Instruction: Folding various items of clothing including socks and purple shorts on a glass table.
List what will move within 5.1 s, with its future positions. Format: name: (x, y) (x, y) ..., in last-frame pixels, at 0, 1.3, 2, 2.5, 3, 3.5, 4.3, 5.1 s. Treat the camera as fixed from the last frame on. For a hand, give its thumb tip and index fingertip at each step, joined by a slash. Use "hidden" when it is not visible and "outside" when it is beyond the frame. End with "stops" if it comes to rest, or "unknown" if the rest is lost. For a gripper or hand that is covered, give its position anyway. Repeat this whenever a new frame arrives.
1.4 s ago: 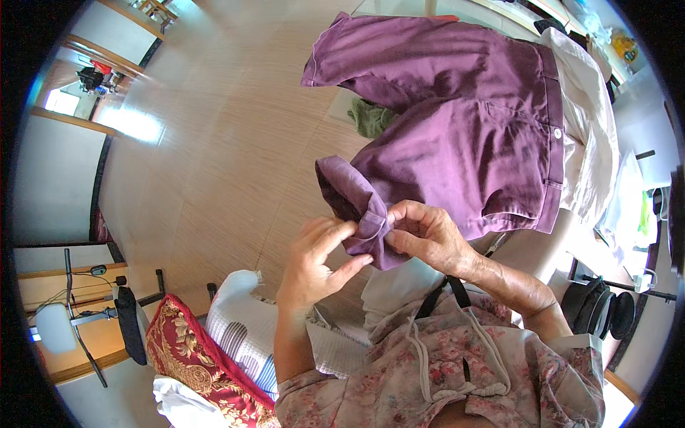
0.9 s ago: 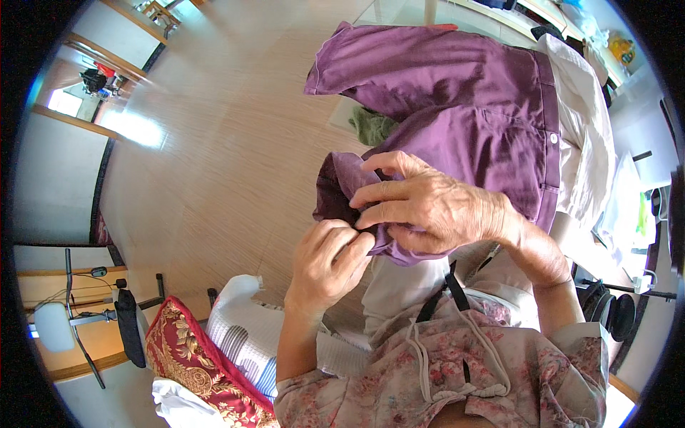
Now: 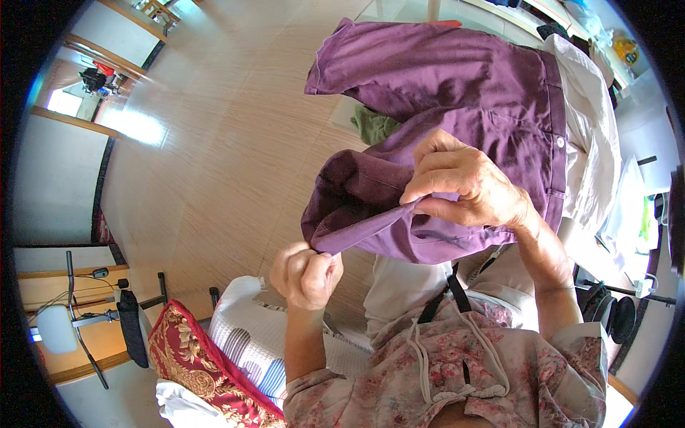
purple shorts: (455, 126) (448, 129) (462, 123) (457, 128) (451, 130) (455, 129) (458, 139) (449, 157)
left hand: (332, 241)/(326, 250) (301, 225)/(324, 206) (338, 222)/(326, 187) (342, 241)/(323, 214) (333, 251)/(325, 242) (354, 269)/(347, 273) (340, 277)/(343, 273) (340, 292)/(330, 266)
right hand: (422, 216)/(413, 198) (459, 261)/(452, 253) (391, 190)/(379, 159) (340, 141)/(326, 130) (318, 158)/(306, 160) (311, 167)/(293, 159) (526, 255)/(526, 246) (553, 234)/(550, 228)

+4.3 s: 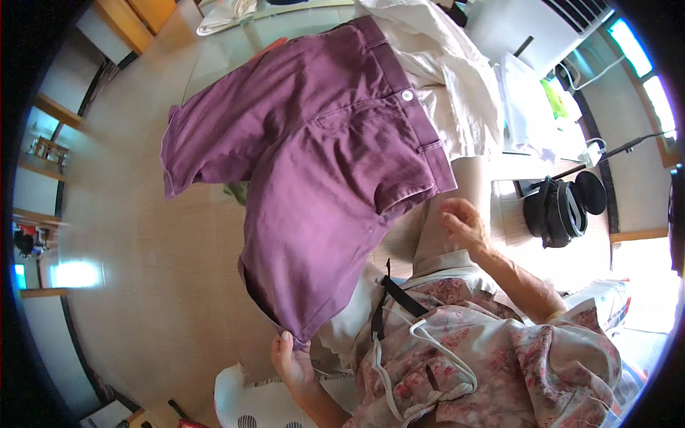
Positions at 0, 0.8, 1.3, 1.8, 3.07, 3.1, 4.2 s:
purple shorts: (316, 155) (309, 181) (310, 178) (306, 162) (276, 109) stops
left hand: (283, 336)/(286, 331) (289, 349)/(269, 332) (282, 350)/(273, 356) (214, 354)/(209, 351) (172, 123)/(167, 122) (172, 124)/(166, 122) (179, 122)/(173, 115)
right hand: (443, 216)/(440, 206) (459, 179)/(455, 175) (472, 183)/(475, 144) (492, 189)/(469, 166) (373, 34)/(382, 36) (372, 35)/(381, 35) (367, 35)/(374, 23)

